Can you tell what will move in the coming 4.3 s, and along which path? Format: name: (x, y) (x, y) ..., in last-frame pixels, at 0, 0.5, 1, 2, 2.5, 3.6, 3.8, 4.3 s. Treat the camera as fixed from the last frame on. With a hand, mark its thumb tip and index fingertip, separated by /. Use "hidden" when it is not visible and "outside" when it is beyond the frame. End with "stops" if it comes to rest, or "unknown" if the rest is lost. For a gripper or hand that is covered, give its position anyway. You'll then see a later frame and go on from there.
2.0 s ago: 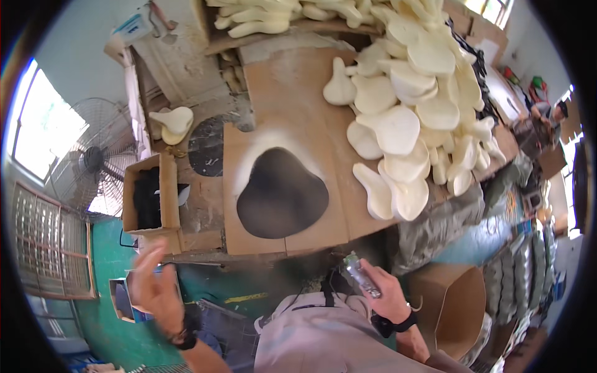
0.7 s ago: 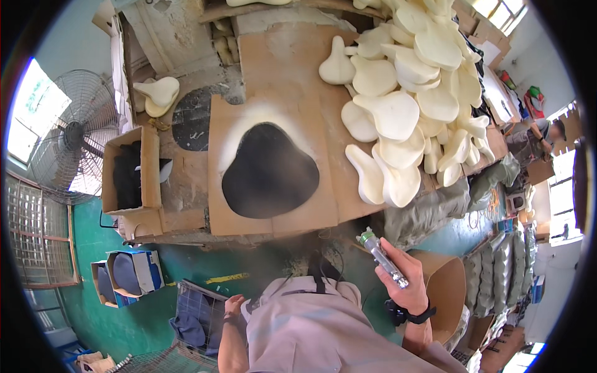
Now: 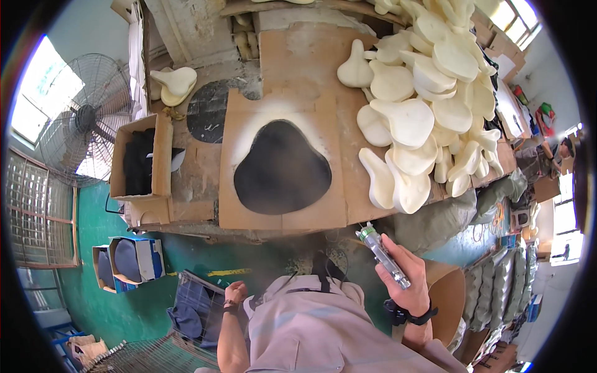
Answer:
metal spray gun: (382, 256) (375, 277) (381, 280) (377, 286) (400, 272) (365, 241) (357, 243) (334, 271)
dark saddle cover: (282, 170) (282, 170) (282, 170) (282, 170) (288, 168) (241, 123) (218, 158) (212, 321)
left hand: (244, 284)/(243, 281) (248, 291)/(247, 289) (247, 284)/(247, 282) (241, 264)/(240, 260) (250, 202)/(244, 197) (200, 152)/(212, 136) (184, 202)/(192, 183) (235, 327)/(228, 318)
right hand: (379, 270)/(383, 239) (374, 290)/(374, 262) (382, 293)/(382, 264) (379, 298)/(379, 272) (397, 285)/(403, 256) (376, 254)/(364, 224) (369, 255)/(354, 227) (341, 275)/(321, 264)

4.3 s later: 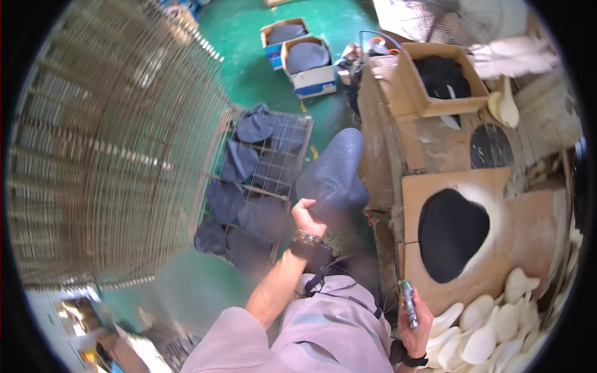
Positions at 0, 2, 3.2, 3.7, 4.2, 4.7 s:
metal spray gun: (409, 303) (398, 303) (395, 353) (414, 362) (430, 349) (415, 354)
dark saddle cover: (333, 179) (276, 164) hidden hidden hidden hidden
left hand: (311, 198)/(319, 189) (310, 193)/(305, 196) (332, 199)/(334, 196) (436, 223)/(449, 228) (427, 231)/(442, 225) (393, 204)/(400, 205)
right hand: (405, 309)/(414, 290) (388, 310)/(408, 296) (380, 358)/(412, 349) (404, 362)/(426, 360) (418, 352)/(445, 347) (401, 357)/(430, 350)

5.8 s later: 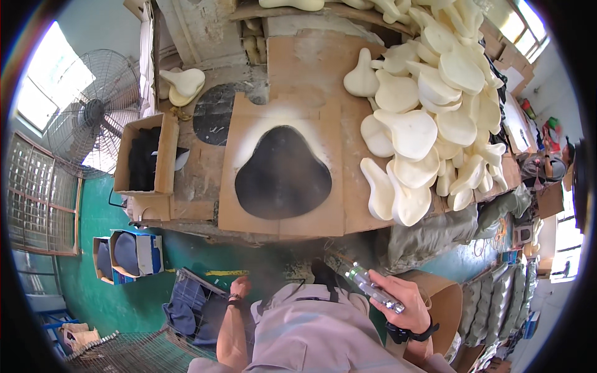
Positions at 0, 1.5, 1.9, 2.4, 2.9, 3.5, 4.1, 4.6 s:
metal spray gun: (374, 288) (385, 284) (393, 270) (371, 244) (326, 238) (222, 285) (223, 289) (217, 291)
dark saddle cover: (283, 175) (283, 175) (285, 173) (277, 128) (182, 251) (173, 295) (177, 292) (189, 294)
left hand: (247, 284)/(247, 278) (249, 210)/(243, 205) (248, 201)/(243, 198) (229, 149)/(238, 128) (179, 279)/(170, 258) (172, 302)/(171, 298) (183, 310)/(182, 308) (196, 318)/(196, 323)
right hand: (377, 297)/(375, 268) (385, 296)/(387, 269) (389, 280)/(394, 255) (375, 258)/(370, 227) (332, 245)/(316, 228) (225, 291)/(220, 280) (223, 290)/(221, 283) (217, 293)/(215, 286)

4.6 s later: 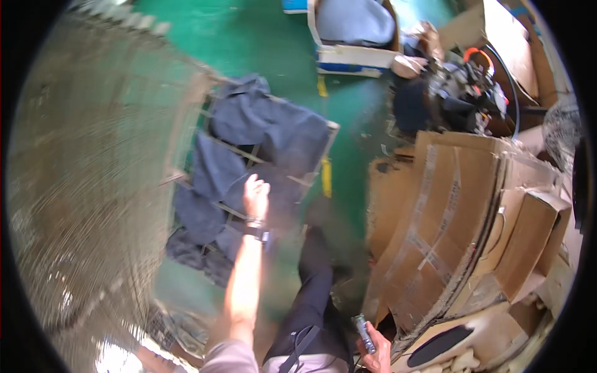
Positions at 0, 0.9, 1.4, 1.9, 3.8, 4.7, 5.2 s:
metal spray gun: (364, 334) (373, 363) outside outside outside outside outside
wire grid rack shelf: hidden (153, 287) (328, 301) stops
left hand: (266, 184)/(254, 174) (230, 250)/(217, 239) (305, 292)/(306, 279) (282, 301)/(284, 291) (300, 282)/(306, 281) (332, 289)/(332, 282) (323, 290)/(326, 288)
right hand: (365, 344)/(369, 326) (369, 371)/(378, 357) outside outside outside outside outside

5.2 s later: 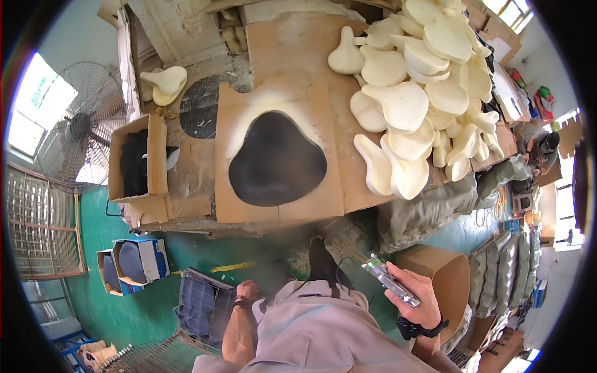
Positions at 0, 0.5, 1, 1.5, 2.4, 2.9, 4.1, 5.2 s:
metal spray gun: (390, 281) (400, 258) (377, 256) (385, 274) (390, 276) (387, 265) (388, 202) (302, 216)
dark saddle cover: (277, 161) (277, 161) (277, 161) (277, 161) (277, 161) (277, 161) (272, 161) (200, 273)
left hand: (256, 288)/(257, 285) (252, 269)/(253, 266) (256, 288)/(256, 285) (255, 279)/(255, 276) (258, 283)/(258, 281) (252, 262)/(253, 259) (243, 181)/(243, 177) (201, 301)/(197, 285)
right hand: (390, 294)/(390, 264) (394, 268)/(402, 241) (374, 267)/(375, 236) (385, 285)/(386, 254) (388, 287)/(390, 256) (384, 280)/(386, 251) (388, 216)/(385, 184) (308, 222)/(291, 211)

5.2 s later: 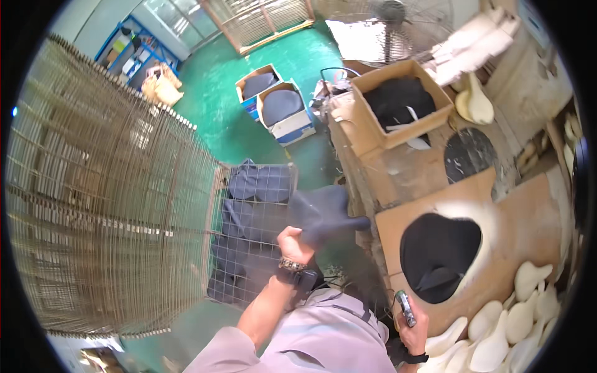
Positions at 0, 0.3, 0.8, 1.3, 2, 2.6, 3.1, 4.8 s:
metal spray gun: (406, 309) (367, 284) (323, 244) (311, 234) (327, 255) (319, 260) (328, 262) outside
dark saddle cover: (324, 214) (272, 195) (239, 164) (247, 185) stops
wire grid rack shelf: (252, 233) (252, 233) (252, 233) (252, 233) (261, 217) (260, 219) (259, 223) (271, 214)
left hand: (297, 226)/(311, 216) (258, 197)/(262, 194) (222, 181)/(225, 178) (263, 218)/(264, 217) (291, 208)/(289, 205) (291, 217)/(289, 214) (295, 224)/(292, 221) (299, 241)/(301, 243)
right hand: (401, 315)/(408, 297) (363, 291)/(367, 276) (321, 247)/(324, 241) (310, 236)/(314, 229) (328, 257)/(332, 251) (319, 262)/(326, 259) (330, 270)/(333, 258) outside

